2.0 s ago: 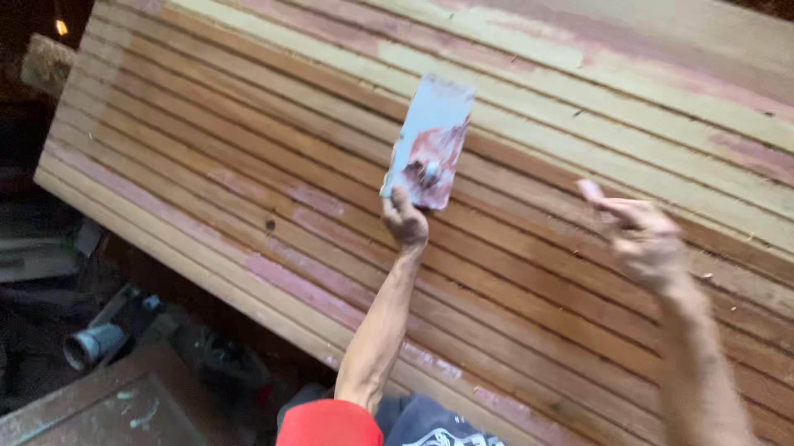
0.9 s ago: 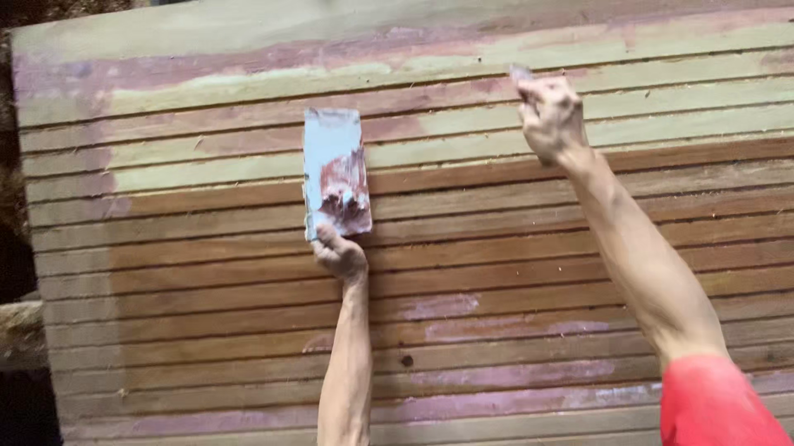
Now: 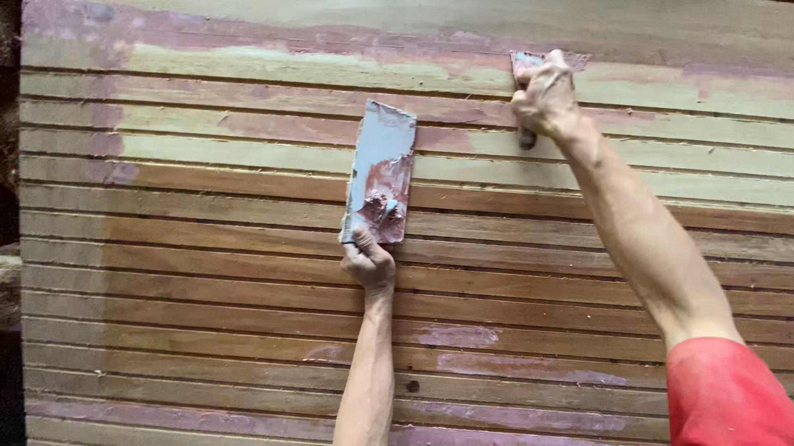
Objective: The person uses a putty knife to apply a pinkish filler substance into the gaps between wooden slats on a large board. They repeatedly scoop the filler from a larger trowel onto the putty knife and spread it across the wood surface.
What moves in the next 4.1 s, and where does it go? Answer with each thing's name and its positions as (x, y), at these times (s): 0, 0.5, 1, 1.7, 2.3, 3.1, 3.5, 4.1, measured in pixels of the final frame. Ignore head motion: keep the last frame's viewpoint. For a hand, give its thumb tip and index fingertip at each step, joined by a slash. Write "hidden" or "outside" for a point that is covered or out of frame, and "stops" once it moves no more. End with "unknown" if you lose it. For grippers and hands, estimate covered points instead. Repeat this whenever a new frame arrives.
small putty knife: (528, 77) (477, 34) (509, 55) (553, 83) (434, 47) (618, 62) (528, 60) (459, 40)
left hand: (359, 228)/(359, 224) (360, 227)/(358, 220) (352, 225)/(350, 224) (353, 222)/(344, 217) (358, 224)/(354, 220) (352, 222)/(349, 223) (353, 223)/(347, 219) (361, 223)/(356, 217)
right hand: (539, 91)/(529, 94) (497, 51)/(482, 50) unknown

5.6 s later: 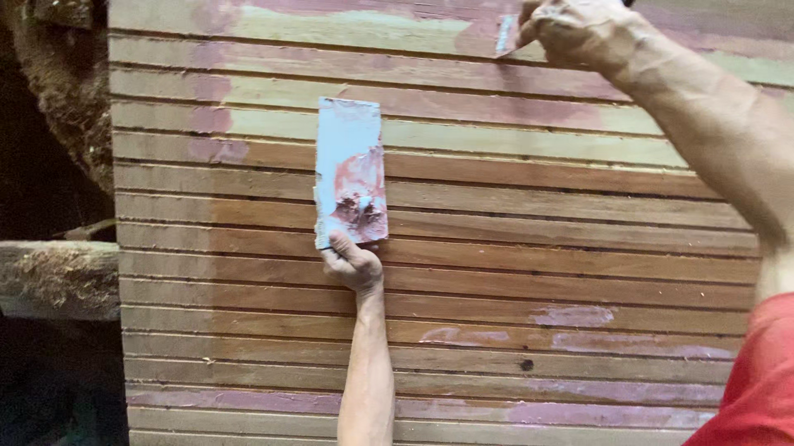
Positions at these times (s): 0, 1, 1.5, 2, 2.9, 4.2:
pale blue rectangular trowel plate with pink filler: (351, 172) (350, 172) (343, 173) (335, 171) (329, 169) (315, 189)
small putty knife: (511, 35) (522, 23) (578, 43) (715, 64) (678, 55) (346, 250)
left hand: (332, 233)/(329, 222) (332, 230)/(327, 221) (327, 231)/(317, 219) (322, 229)/(306, 221) (317, 228)/(300, 221) (283, 252)/(290, 230)
right hand: (549, 37)/(515, 46) (555, 44)/(527, 38) (616, 45)/(598, 53) (745, 77)/(716, 64) (711, 53)/(685, 52) (371, 274)/(351, 264)

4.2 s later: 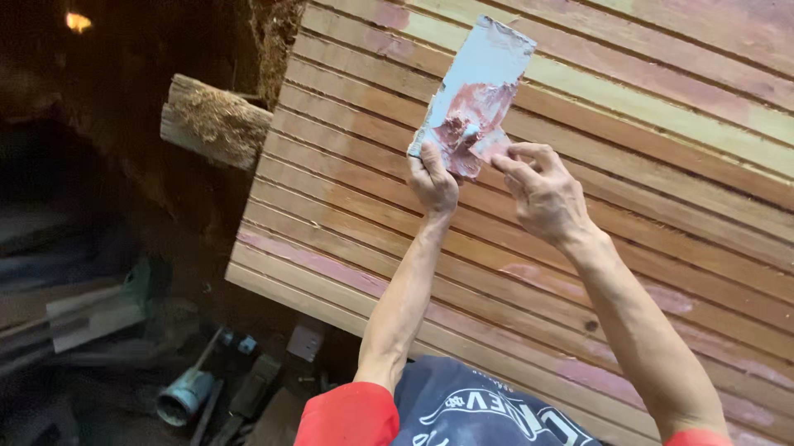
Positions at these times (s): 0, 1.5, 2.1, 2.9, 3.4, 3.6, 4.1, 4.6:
pale blue rectangular trowel plate with pink filler: (473, 98) (295, 70) (291, 64) (285, 66) (290, 70) (287, 71) (299, 64) (304, 65)
small putty knife: (495, 150) outside outside (663, 15) outside outside outside outside
left hand: (426, 144)/(430, 133) (261, 110)/(268, 107) (257, 105)/(261, 101) (253, 103)/(251, 100) (253, 106)/(254, 105) (257, 108)/(259, 108) (270, 104)/(272, 105) (274, 106)/(282, 110)
right hand: (508, 179)/(496, 164) outside/(528, 5) outside (678, 41)/(662, 23) outside outside outside outside

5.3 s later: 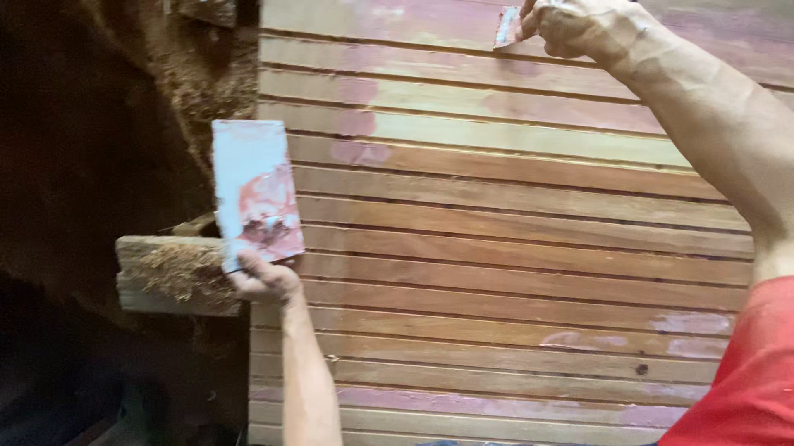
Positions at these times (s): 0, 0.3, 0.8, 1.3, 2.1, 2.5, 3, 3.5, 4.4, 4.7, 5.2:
pale blue rectangular trowel plate with pink filler: (257, 192) (246, 194) (247, 195) (255, 189) (241, 191) (231, 196) (236, 194) (231, 193) (246, 189) (255, 189) (264, 189)
small putty knife: (512, 27) (608, 42) (624, 70) (361, 4) (590, 23) (676, 42) (650, 38) (624, 48) (680, 31) (462, 10) (403, 31)
left hand: (239, 252)/(235, 243) (230, 253)/(221, 245) (229, 251)/(218, 244) (241, 250)/(237, 243) (226, 252)/(212, 245) (219, 255)/(202, 247) (221, 253)/(207, 245) (218, 254)/(204, 247) (231, 245)/(221, 239) (244, 247)/(239, 240) (255, 247)/(263, 241)
right hand: (540, 36)/(513, 30) (648, 58)/(613, 52) (637, 98)/(626, 79) (403, 12)/(377, 15) (626, 20)/(605, 20) (712, 54)/(678, 48) (664, 69)/(640, 60) (676, 46)/(628, 55) (699, 41)/(694, 35) (477, 36)/(467, 30) (419, 45)/(413, 33)

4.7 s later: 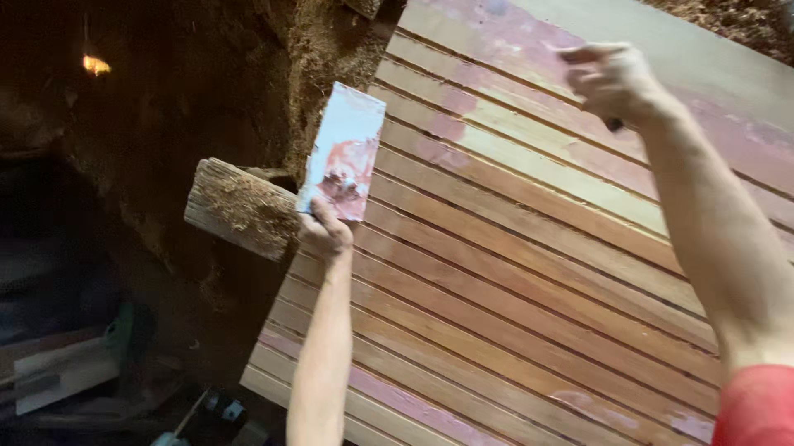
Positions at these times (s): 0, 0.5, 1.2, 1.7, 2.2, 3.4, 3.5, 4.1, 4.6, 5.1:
pale blue rectangular trowel plate with pink filler: (342, 152) (350, 155) (334, 167) (344, 338) outside (195, 351) (208, 351) (231, 328) (242, 293) (222, 267)
small putty knife: (576, 64) (520, 64) (442, 175) (431, 415) outside (422, 418) (418, 413) (445, 437) (366, 389) (397, 396)
left hand: (315, 197)/(309, 192) (322, 201)/(328, 200) (319, 198)/(331, 181) (311, 392)/(323, 373) outside (133, 384)/(159, 356) (144, 382)/(171, 354) (171, 356)/(204, 330) (174, 308)/(206, 289) (151, 275)/(187, 263)
right hand: (582, 90)/(574, 83) (531, 79)/(528, 69) (439, 176)/(440, 164) (427, 412)/(426, 389) outside (407, 428)/(412, 411) (402, 427)/(405, 408) (428, 438)/(438, 428) (343, 397)/(360, 380) (382, 394)/(387, 391)

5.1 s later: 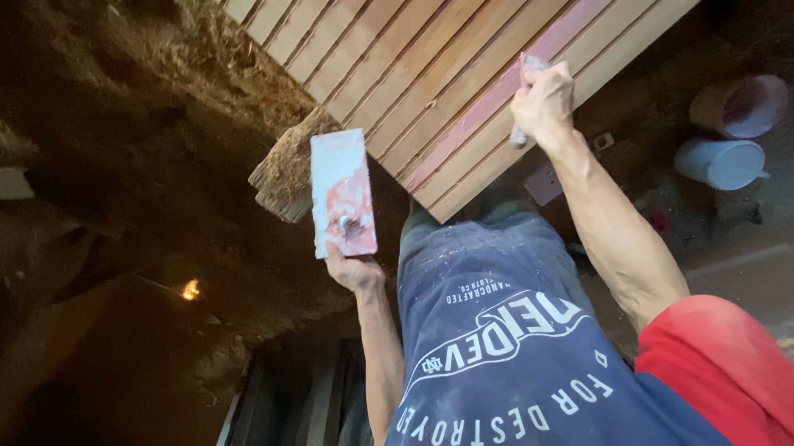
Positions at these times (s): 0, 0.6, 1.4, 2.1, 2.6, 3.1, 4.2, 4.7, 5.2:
pale blue rectangular trowel plate with pink filler: (342, 193) (338, 204) (336, 250) (388, 245) (364, 245) (346, 268) (345, 295) (352, 282) (367, 309)
small putty knife: (531, 77) (465, 154) (438, 251) (493, 178) (477, 197) (548, 194) (386, 306) (394, 299) (395, 251)
left hand: (326, 242)/(330, 220) (320, 251)/(324, 231) (340, 305)/(340, 285) (378, 294)/(375, 274) (352, 292)/(353, 272) (339, 306)/(342, 284) (369, 326)/(374, 309) (385, 313)/(386, 293) (378, 333)/(381, 312)
right hand: (522, 93)/(523, 89) (458, 170)/(453, 165) (460, 258)/(448, 256) (496, 196)/(494, 179) (483, 202)/(483, 207) (549, 210)/(536, 186) (409, 311)/(390, 310) (415, 303)/(391, 297) (412, 251)/(402, 251)

